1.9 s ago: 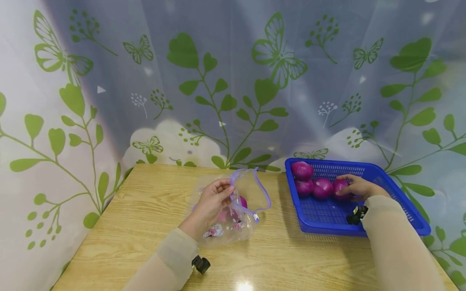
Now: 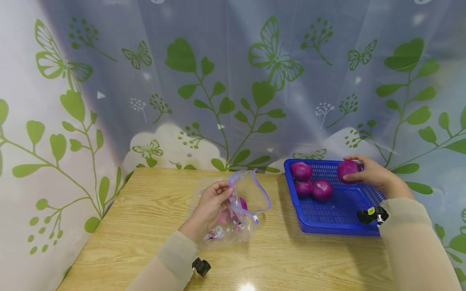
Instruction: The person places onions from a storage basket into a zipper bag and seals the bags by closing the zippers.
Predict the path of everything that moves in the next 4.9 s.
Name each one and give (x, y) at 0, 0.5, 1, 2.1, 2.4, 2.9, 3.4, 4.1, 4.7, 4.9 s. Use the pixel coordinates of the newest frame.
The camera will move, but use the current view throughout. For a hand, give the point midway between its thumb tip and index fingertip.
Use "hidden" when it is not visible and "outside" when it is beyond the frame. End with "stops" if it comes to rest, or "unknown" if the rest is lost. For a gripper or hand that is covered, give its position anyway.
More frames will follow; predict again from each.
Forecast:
red onion: (349, 171) (343, 166) (335, 163) (299, 166) (290, 169) (277, 173) (267, 178) (257, 186) (253, 202) (253, 202)
right hand: (338, 168) (334, 161) (325, 158) (292, 163) (285, 165) (271, 170) (262, 175) (252, 183) (251, 182) (255, 180)

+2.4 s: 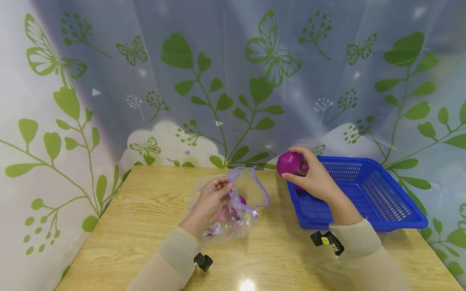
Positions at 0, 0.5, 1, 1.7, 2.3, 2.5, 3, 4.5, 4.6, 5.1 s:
clear zipper bag with purple zip: (232, 207) (231, 206) (231, 206) (231, 207) (231, 207) (231, 207) (231, 205) (230, 199) (229, 199) (231, 192)
red onion: (289, 166) (275, 170) (265, 175) (255, 183) (252, 199) (252, 199) (252, 199) (251, 198) (251, 198) (248, 194)
left hand: (232, 181) (231, 181) (232, 180) (232, 180) (232, 180) (231, 180) (231, 179) (232, 170) (232, 168) (230, 160)
right hand: (283, 162) (270, 166) (261, 172) (251, 180) (250, 179) (253, 177) (260, 172) (278, 168) (279, 167) (284, 165)

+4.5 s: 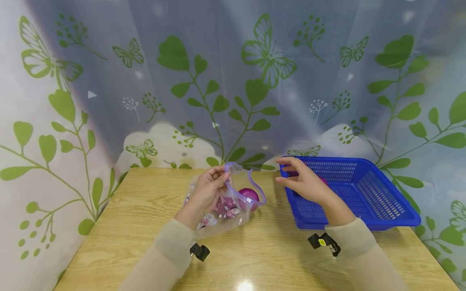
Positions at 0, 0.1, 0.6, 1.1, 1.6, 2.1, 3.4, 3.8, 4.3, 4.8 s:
clear zipper bag with purple zip: (227, 200) (227, 200) (229, 193) (226, 187) (223, 186) (222, 189) (226, 192) stops
red onion: (248, 199) (248, 199) (245, 195) (240, 192) (229, 195) hidden hidden hidden hidden hidden
left hand: (229, 171) (228, 169) (226, 161) (221, 153) (220, 155) (220, 160) (222, 168) stops
right hand: (274, 168) (276, 168) (281, 166) (285, 164) (288, 164) (289, 165) (300, 158) (302, 155) (307, 158) (312, 165)

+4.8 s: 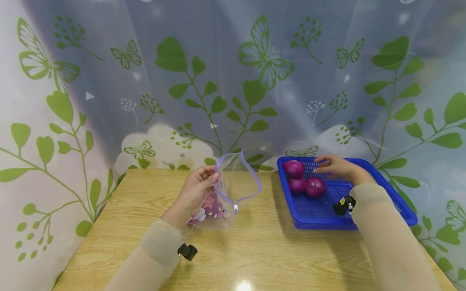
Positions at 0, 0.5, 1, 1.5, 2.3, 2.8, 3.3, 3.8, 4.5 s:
red onion: (315, 188) (315, 188) (315, 188) (314, 187) (318, 187) (325, 175) (325, 162) (321, 154) (302, 155)
right hand: (310, 166) (312, 175) (310, 179) (309, 181) (311, 182) (318, 172) (319, 160) (316, 151) (297, 153)

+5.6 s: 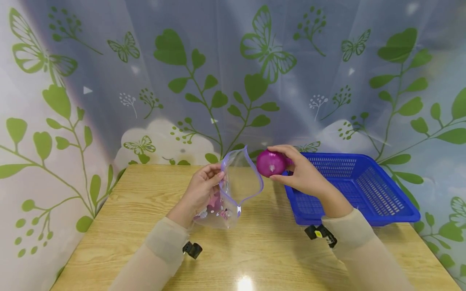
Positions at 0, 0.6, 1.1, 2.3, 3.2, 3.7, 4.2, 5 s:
red onion: (271, 163) (261, 166) (256, 169) hidden hidden hidden hidden hidden
right hand: (267, 163) (258, 166) (253, 168) (254, 168) (257, 168) (263, 168) (272, 165) (286, 156)

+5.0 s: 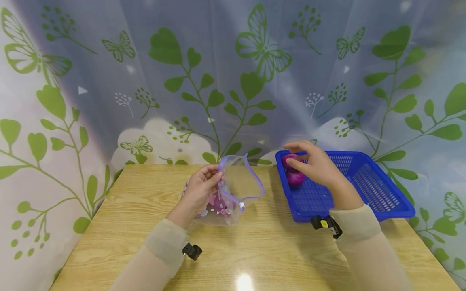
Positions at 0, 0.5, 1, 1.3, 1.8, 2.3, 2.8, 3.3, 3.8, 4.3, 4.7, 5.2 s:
red onion: (291, 162) (291, 162) (291, 162) (291, 162) (291, 162) (291, 162) (291, 162) (292, 162) (292, 162) (292, 163) (293, 160) (297, 154)
right hand: (283, 154) (288, 150) (290, 148) (290, 146) (291, 148) (291, 151) (292, 157) (290, 158) (288, 159) (288, 159) (289, 157) (294, 152)

